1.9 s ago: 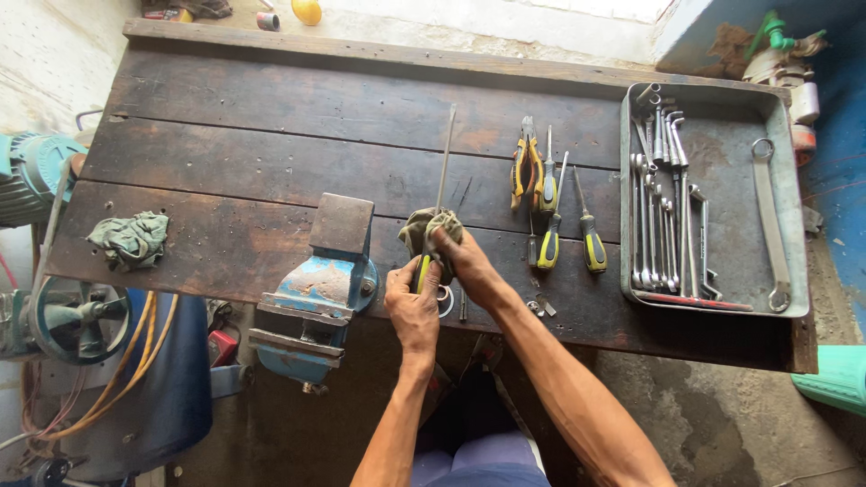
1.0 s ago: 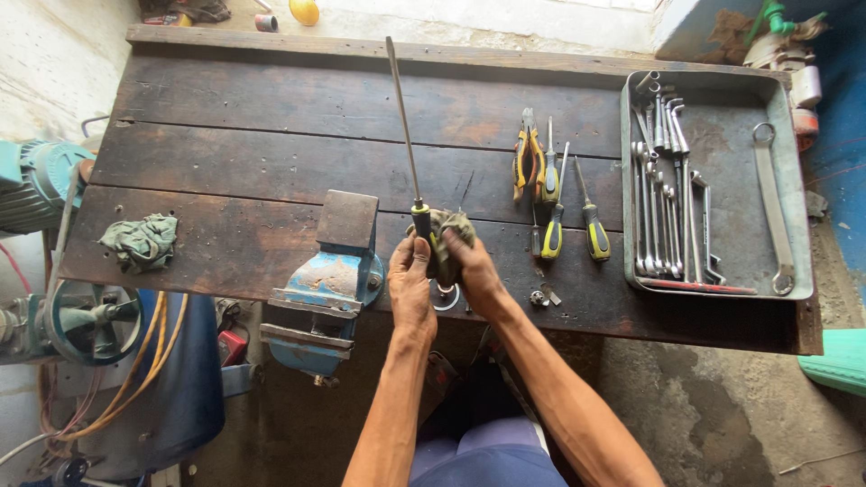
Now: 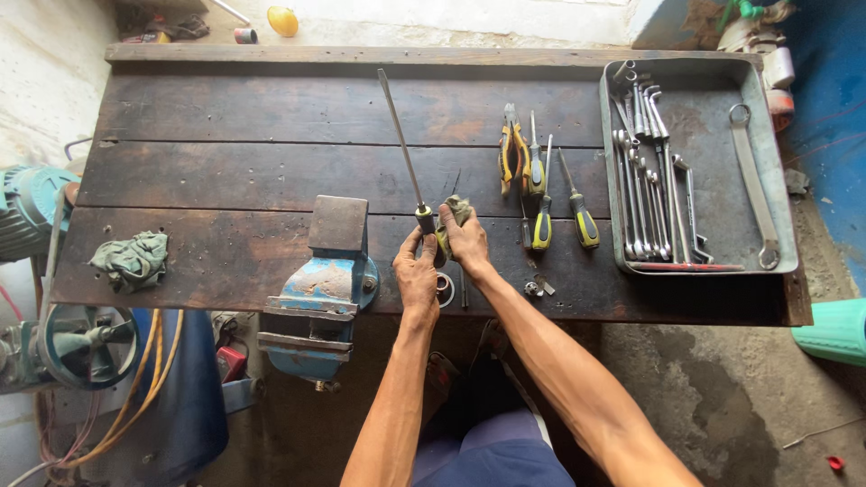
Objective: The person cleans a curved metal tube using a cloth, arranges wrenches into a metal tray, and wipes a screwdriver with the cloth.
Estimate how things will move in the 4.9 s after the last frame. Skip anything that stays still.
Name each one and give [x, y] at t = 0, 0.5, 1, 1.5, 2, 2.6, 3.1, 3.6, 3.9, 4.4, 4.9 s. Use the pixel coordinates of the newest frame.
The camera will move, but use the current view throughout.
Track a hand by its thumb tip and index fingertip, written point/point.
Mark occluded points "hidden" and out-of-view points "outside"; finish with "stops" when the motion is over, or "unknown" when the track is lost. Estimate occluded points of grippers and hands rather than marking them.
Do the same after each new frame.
long screwdriver with yellow-black handle: [417, 189] [431, 192] [525, 176] [667, 180] [715, 182] [731, 186] [725, 189] [711, 191] [711, 188] [715, 187] [727, 187]
olive green cloth: [455, 214] [445, 230] stops
left hand: [433, 235]/[431, 224] [452, 235]/[453, 224] [547, 223]/[546, 216] [686, 222]/[689, 213] [718, 261]/[712, 217] [731, 263]/[737, 222] [725, 260]/[728, 221] [715, 256]/[720, 216] [716, 253]/[718, 213] [723, 252]/[722, 213] [734, 246]/[728, 213]
right hand: [445, 207]/[454, 214] [461, 214]/[457, 209] [556, 239]/[554, 210] [684, 233]/[681, 210] [733, 241]/[731, 219] [736, 238]/[736, 222] [727, 236]/[730, 219] [708, 237]/[714, 223] [720, 230]/[726, 217] [727, 231]/[734, 220] [735, 228]/[741, 217]

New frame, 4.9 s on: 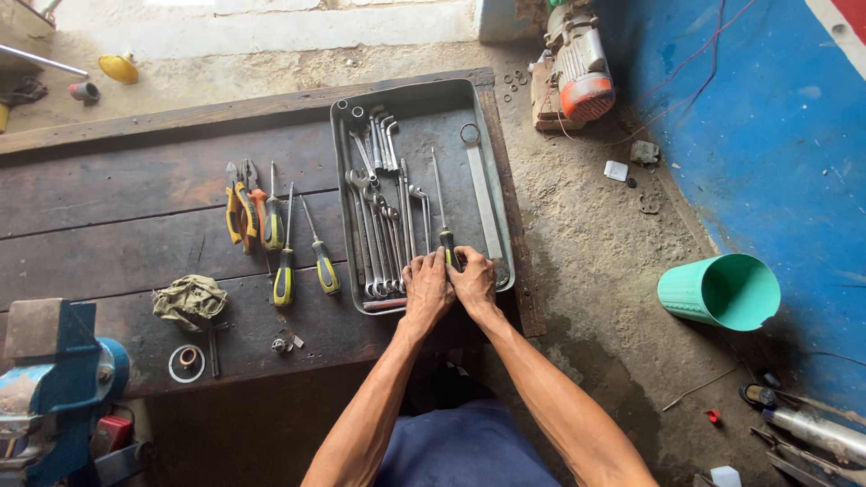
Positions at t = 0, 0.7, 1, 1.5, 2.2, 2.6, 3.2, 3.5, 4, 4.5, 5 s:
olive green cloth: [189, 300] [189, 300] [189, 300] [189, 300] [189, 300] [189, 300] [189, 300] [196, 301] [217, 305] [204, 274] [211, 256]
medium screwdriver with yellow-black handle: [287, 249] [287, 249] [287, 249] [287, 249] [287, 249] [287, 258] [183, 272] [150, 288] [163, 292] [191, 286] [201, 285]
left hand: [447, 280]/[439, 247] [399, 267]/[381, 233] [341, 279]/[316, 246] [274, 303]/[253, 269] [241, 308]/[219, 277] [230, 303]/[211, 276] [173, 305]/[184, 295] [133, 320]/[135, 309] [139, 327]/[147, 316] [168, 327]/[173, 315] [181, 327]/[191, 320]
right hand: [444, 263]/[455, 249] [407, 257]/[413, 235] [345, 271]/[348, 246] [273, 293]/[279, 266] [254, 292]/[282, 260] [260, 293]/[282, 273] [171, 322]/[173, 294] [155, 324]/[146, 292] [184, 310]/[171, 298] [163, 279]/[166, 283] [180, 246]/[184, 260]

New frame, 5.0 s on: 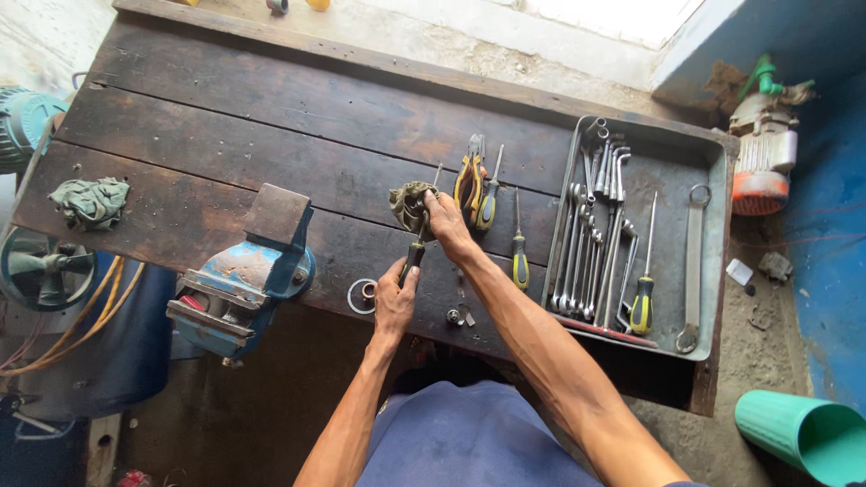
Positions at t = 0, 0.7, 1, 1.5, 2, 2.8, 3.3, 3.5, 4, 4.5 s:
olive green cloth: [410, 204] [398, 200] [393, 209] [396, 181] [401, 173] [382, 211] [407, 189] [419, 182] [416, 212] [390, 222]
medium screwdriver with yellow-black handle: [422, 233] [411, 221] [396, 217] [369, 225] [367, 219] [369, 214] [371, 225] [372, 225] [395, 208] [400, 207]
left hand: [415, 267]/[416, 263] [409, 252]/[413, 258] [384, 246]/[388, 245] [351, 247]/[359, 245] [347, 239]/[353, 243] [350, 236]/[355, 238] [352, 246]/[358, 242] [353, 249]/[355, 241] [355, 218]/[375, 216] [367, 221]/[378, 226]
right hand: [427, 191]/[416, 204] [411, 181]/[410, 195] [393, 196]/[395, 203] [394, 164]/[400, 179] [405, 153]/[404, 172] [366, 200]/[370, 213] [401, 165]/[398, 184] [420, 154]/[419, 177] [399, 201]/[411, 195] [368, 222]/[369, 213]

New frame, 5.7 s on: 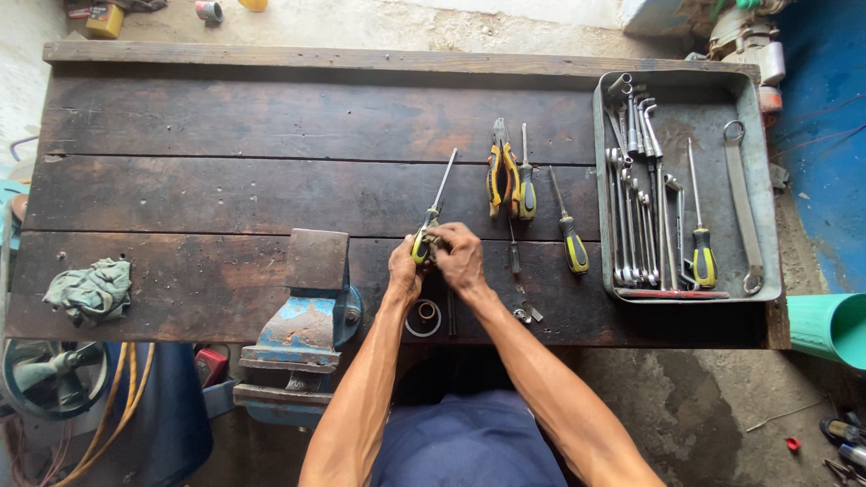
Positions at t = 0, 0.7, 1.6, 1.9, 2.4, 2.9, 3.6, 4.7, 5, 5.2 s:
olive green cloth: [434, 241] [428, 234] [424, 247] [449, 238] [432, 234] [429, 226] [424, 222] [428, 234] [425, 247] [423, 256]
left hand: [408, 235]/[424, 237] [408, 240]/[422, 242] [408, 243]/[425, 237] [420, 250]/[422, 235] [405, 241]/[419, 228] [407, 242]/[421, 224] stops
right hand: [435, 243]/[430, 230] [430, 230]/[421, 223] [433, 248]/[421, 240] [450, 235]/[452, 218] [428, 237]/[424, 225] [436, 227]/[423, 218] [428, 222]/[419, 220] [428, 232]/[422, 220] [426, 229]/[419, 225] [425, 251]/[420, 247]

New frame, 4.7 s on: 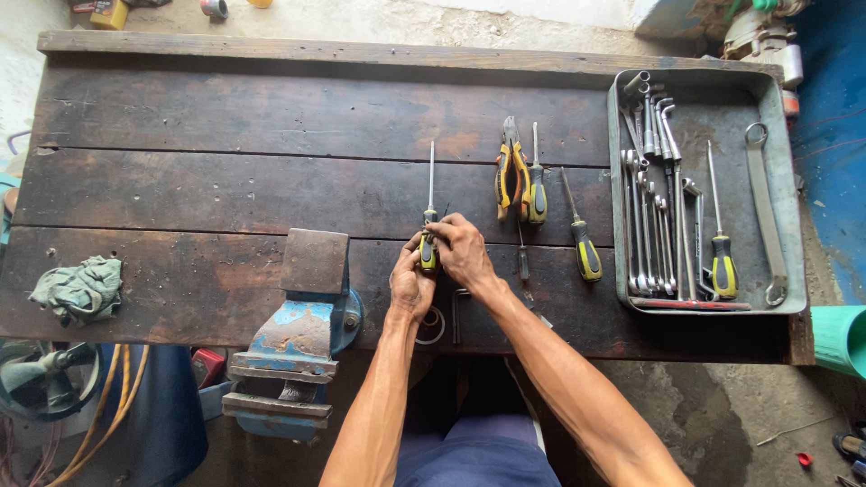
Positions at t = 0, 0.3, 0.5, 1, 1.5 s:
olive green cloth: [434, 238] [431, 252] [429, 262] [448, 230] [428, 218]
medium screwdriver with yellow-black handle: [430, 210] [429, 209] [429, 207] [431, 210] [408, 219]
left hand: [415, 247]/[423, 232] [417, 246]/[423, 231] [417, 247]/[423, 232] [435, 256]/[414, 238] [418, 232]/[395, 208]
right hand: [435, 237]/[428, 223] [432, 232]/[425, 228] [431, 256]/[426, 252] [451, 222]/[444, 212] [431, 223]/[423, 204]

